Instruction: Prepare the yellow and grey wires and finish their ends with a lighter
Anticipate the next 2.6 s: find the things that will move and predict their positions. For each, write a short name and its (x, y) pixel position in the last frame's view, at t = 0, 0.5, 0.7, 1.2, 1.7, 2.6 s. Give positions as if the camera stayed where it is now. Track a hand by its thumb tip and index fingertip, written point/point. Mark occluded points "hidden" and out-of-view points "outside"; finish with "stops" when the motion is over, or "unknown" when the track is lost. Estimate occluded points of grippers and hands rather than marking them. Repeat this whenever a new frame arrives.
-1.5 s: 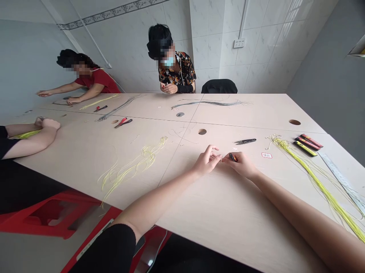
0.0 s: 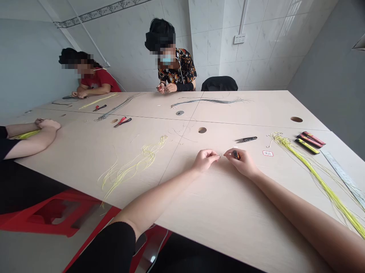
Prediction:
orange lighter with black tip: (235, 155) (235, 151) (230, 154) (220, 153) (221, 152) (230, 148)
short thin grey wire: (220, 156) (217, 150) stops
left hand: (220, 156)/(218, 160) (217, 152)/(214, 155) (217, 150)/(214, 154) (216, 148)/(213, 152) (218, 151)/(214, 155) (215, 149)/(210, 155)
right hand: (226, 155)/(225, 158) (227, 157)/(231, 159) (228, 156)/(231, 161) (217, 152)/(223, 160) (216, 152)/(222, 159) (218, 147)/(216, 151)

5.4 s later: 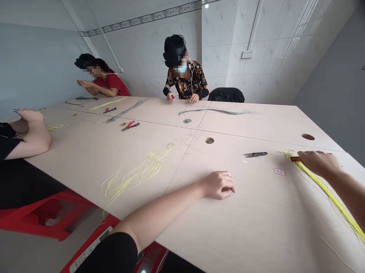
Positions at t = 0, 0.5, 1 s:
orange lighter with black tip: hidden (249, 158) (240, 164)
left hand: (229, 190)/(232, 197) (216, 174)/(220, 177) (183, 152)/(187, 154)

